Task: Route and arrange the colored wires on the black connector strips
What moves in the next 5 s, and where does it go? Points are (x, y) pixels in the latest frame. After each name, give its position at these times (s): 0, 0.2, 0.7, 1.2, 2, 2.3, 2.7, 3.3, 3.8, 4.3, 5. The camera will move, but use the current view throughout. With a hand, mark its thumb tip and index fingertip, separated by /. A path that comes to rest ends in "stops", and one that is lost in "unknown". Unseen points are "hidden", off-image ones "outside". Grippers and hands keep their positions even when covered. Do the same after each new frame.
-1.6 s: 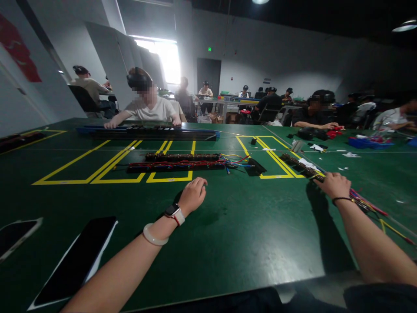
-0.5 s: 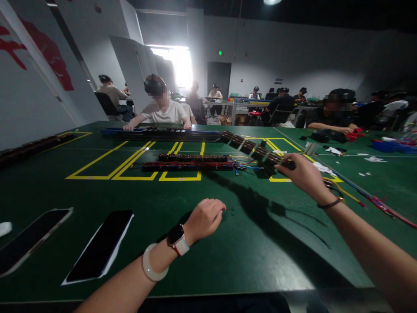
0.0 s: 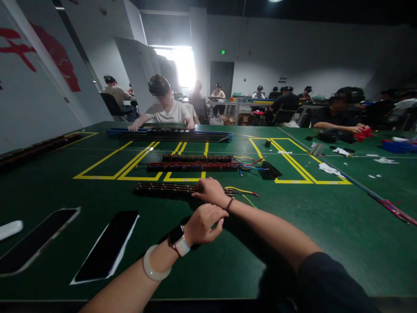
left hand: (222, 220)/(228, 219) (220, 220)/(225, 219) (231, 214)/(232, 220) (239, 203)/(246, 207) (232, 197)/(236, 201) (234, 198)/(236, 202) (238, 203)/(239, 206) (231, 201)/(229, 209) (244, 210)/(237, 218) (236, 201)/(239, 208) (230, 194)/(234, 204)
right hand: (196, 195)/(201, 189) (184, 194)/(190, 189) (230, 192)/(227, 188) (230, 196)/(229, 196) (236, 203)/(242, 200) (238, 203)/(241, 205) (240, 192)/(232, 186) (236, 194)/(230, 189) (229, 201)/(228, 187) (235, 199)/(233, 197) (231, 207)/(231, 204)

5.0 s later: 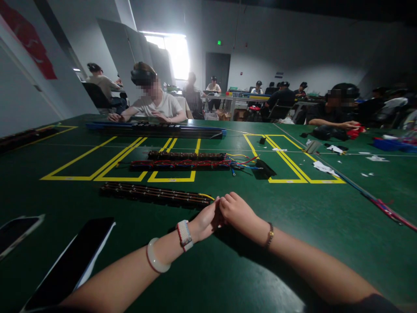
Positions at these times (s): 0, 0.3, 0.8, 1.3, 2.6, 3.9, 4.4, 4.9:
left hand: (221, 196)/(225, 208) (222, 199)/(226, 207) (227, 205)/(231, 210) (225, 203)/(229, 208) (232, 207)/(229, 220) (218, 196)/(226, 203) (222, 200)/(226, 206) (215, 203)/(210, 210)
right hand: (222, 211)/(222, 207) (223, 210)/(228, 206) (231, 194)/(227, 191) (227, 199)/(221, 193) (224, 197)/(223, 195) (224, 198)/(218, 191) (222, 200)/(215, 193) (225, 194)/(217, 192)

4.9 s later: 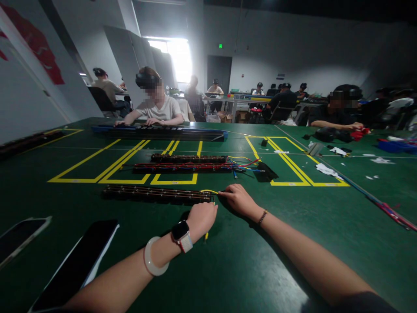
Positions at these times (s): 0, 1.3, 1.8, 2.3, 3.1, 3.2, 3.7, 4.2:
left hand: (218, 206)/(213, 213) (233, 210)/(229, 222) (226, 200)/(231, 212) (220, 200)/(221, 207) (223, 203)/(228, 211) (223, 203)/(228, 211) (223, 200)/(225, 208) (220, 206)/(216, 212)
right hand: (227, 197)/(219, 194) (227, 203)/(224, 201) (228, 201)/(224, 198) (225, 210)/(221, 206) (230, 192)/(236, 197) (228, 191)/(235, 198) (227, 193)/(225, 191) (226, 194)/(222, 191)

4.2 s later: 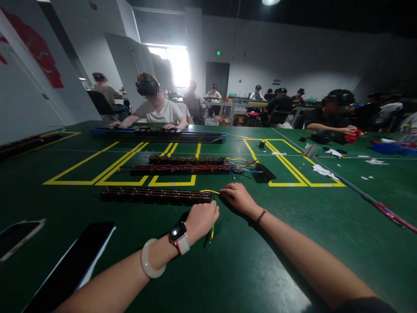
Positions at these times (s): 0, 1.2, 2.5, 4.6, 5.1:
black connector strip with yellow and green wires: (156, 196) (172, 182) (180, 174) (311, 190) (310, 193)
black connector strip with red wires and end box: (180, 170) (180, 170) (178, 167) (313, 183) (312, 184)
black connector strip with multicolored wires: (187, 161) (187, 161) (184, 159) (323, 181) (320, 183)
left hand: (218, 207)/(215, 213) (238, 246)/(228, 242) (233, 245)/(225, 240) (234, 238)/(224, 238) (234, 239)/(225, 239)
right hand: (224, 195)/(220, 192) (212, 186)/(216, 178) (194, 176)/(198, 165) (312, 189)/(322, 191) (309, 192)/(320, 197)

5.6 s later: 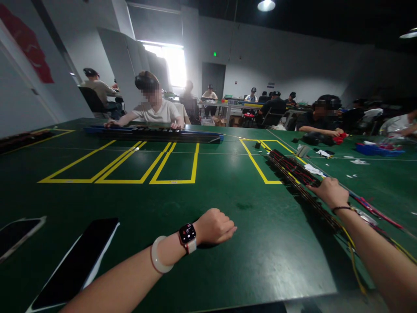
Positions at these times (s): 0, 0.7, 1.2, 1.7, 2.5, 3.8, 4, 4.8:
black connector strip with red wires and end box: (301, 177) (222, 161) (150, 175) (132, 182) (146, 185) stops
left hand: (235, 230)/(226, 231) (235, 237)/(226, 233) (234, 251)/(228, 244) unknown
right hand: (307, 185)/(321, 184) (247, 170)/(254, 164) (166, 181)/(181, 178) (146, 189)/(160, 183) (222, 197)/(216, 188) (220, 193)/(227, 196) (221, 184)/(226, 185) (225, 196)/(220, 193)

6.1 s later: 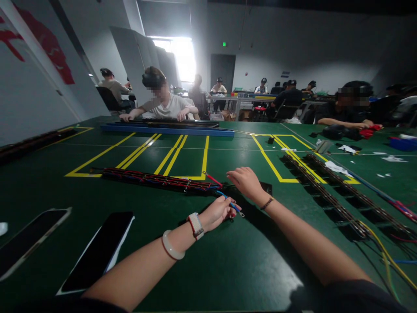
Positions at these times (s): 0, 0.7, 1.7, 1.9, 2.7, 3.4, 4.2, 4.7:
left hand: (231, 200)/(233, 202) (226, 198)/(224, 206) (228, 198)/(230, 199) (228, 197)/(232, 200) (232, 200)/(236, 200) (233, 200)/(232, 202) (230, 197)/(231, 200) (229, 199)/(228, 200)
right hand: (228, 177)/(227, 176) (232, 186)/(234, 187) (231, 176)/(232, 167) (237, 185)/(233, 174) (233, 197)/(235, 197) (231, 198)/(234, 193) (231, 180)/(236, 180) (236, 205)/(227, 198)

